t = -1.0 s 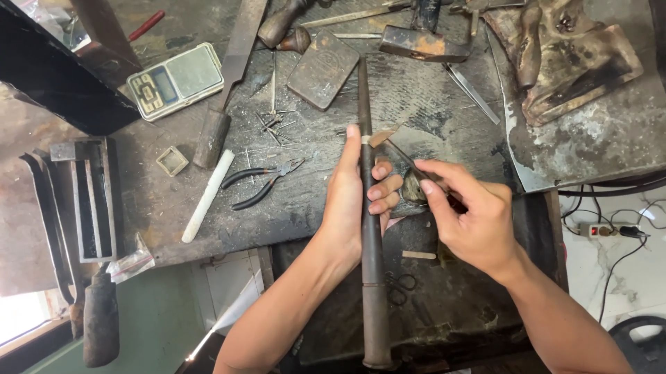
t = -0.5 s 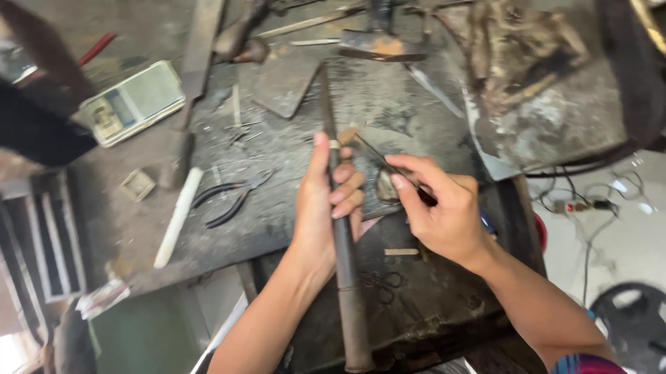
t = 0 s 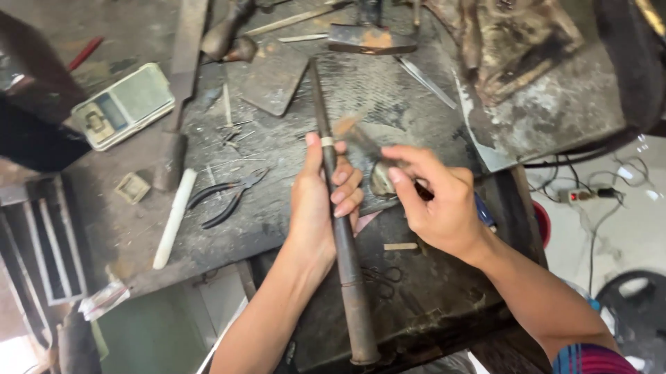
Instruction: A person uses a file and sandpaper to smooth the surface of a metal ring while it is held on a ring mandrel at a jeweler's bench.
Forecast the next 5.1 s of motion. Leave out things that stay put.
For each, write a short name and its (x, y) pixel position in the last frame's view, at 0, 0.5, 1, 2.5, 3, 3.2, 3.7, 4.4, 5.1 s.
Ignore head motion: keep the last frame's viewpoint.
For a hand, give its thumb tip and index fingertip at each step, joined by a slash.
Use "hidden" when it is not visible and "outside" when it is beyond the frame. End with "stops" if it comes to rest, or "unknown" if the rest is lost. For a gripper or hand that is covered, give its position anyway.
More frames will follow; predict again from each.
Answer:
tapered steel ring mandrel: (339, 213) (326, 212) (325, 214) (331, 214) (331, 216) (330, 217) (373, 201) (421, 202) (599, 59)
small brass-headed hammer: (385, 159) (375, 158) (384, 152) (391, 152) (378, 163) (380, 166) (418, 228) (439, 210) (638, 70)
silver metal ring: (327, 141) (319, 138) (320, 139) (324, 142) (326, 142) (325, 142) (366, 176) (341, 163) (318, 152)
left hand: (307, 132)/(342, 148) (299, 127)/(330, 152) (301, 127)/(336, 140) (306, 133)/(342, 147) (311, 137)/(344, 151) (313, 142)/(340, 151) (354, 168)/(387, 161) (238, 116)/(256, 108) (328, 151)/(325, 139)
right hand: (389, 171)/(375, 161) (389, 168)/(373, 157) (390, 166)/(377, 153) (392, 170)/(374, 155) (392, 173)/(375, 157) (395, 177)/(382, 156) (394, 270)/(416, 266) (450, 239)/(469, 249) (588, 99)/(618, 94)

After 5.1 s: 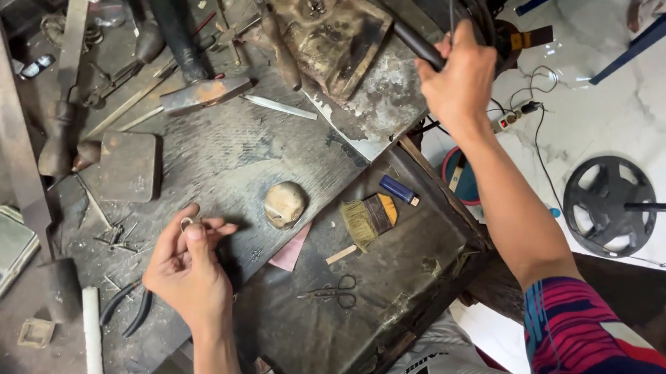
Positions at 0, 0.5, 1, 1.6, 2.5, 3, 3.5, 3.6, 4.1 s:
tapered steel ring mandrel: (404, 31) (406, 10) (340, 66) stops
small brass-headed hammer: (452, 21) (440, 21) (261, 171) (226, 135) stops
silver metal ring: (188, 224) (189, 224) (197, 231) (197, 236) (260, 269) (243, 262) (234, 239) stops
left hand: (194, 221)/(194, 207) (198, 220)/(193, 206) (207, 233)/(187, 221) (204, 240)/(187, 226) (279, 262)/(273, 254) (251, 262)/(246, 251) (242, 242)/(220, 229) (241, 242)/(224, 228) (56, 273)/(6, 276)
right hand: (427, 61)/(444, 49) (409, 25)/(427, 39) (267, 176)/(267, 174) (227, 139)/(221, 131) (316, 317)/(257, 259) (320, 288)/(280, 233) (297, 243)/(294, 222) (288, 247)/(288, 232) (244, 253)/(217, 244)

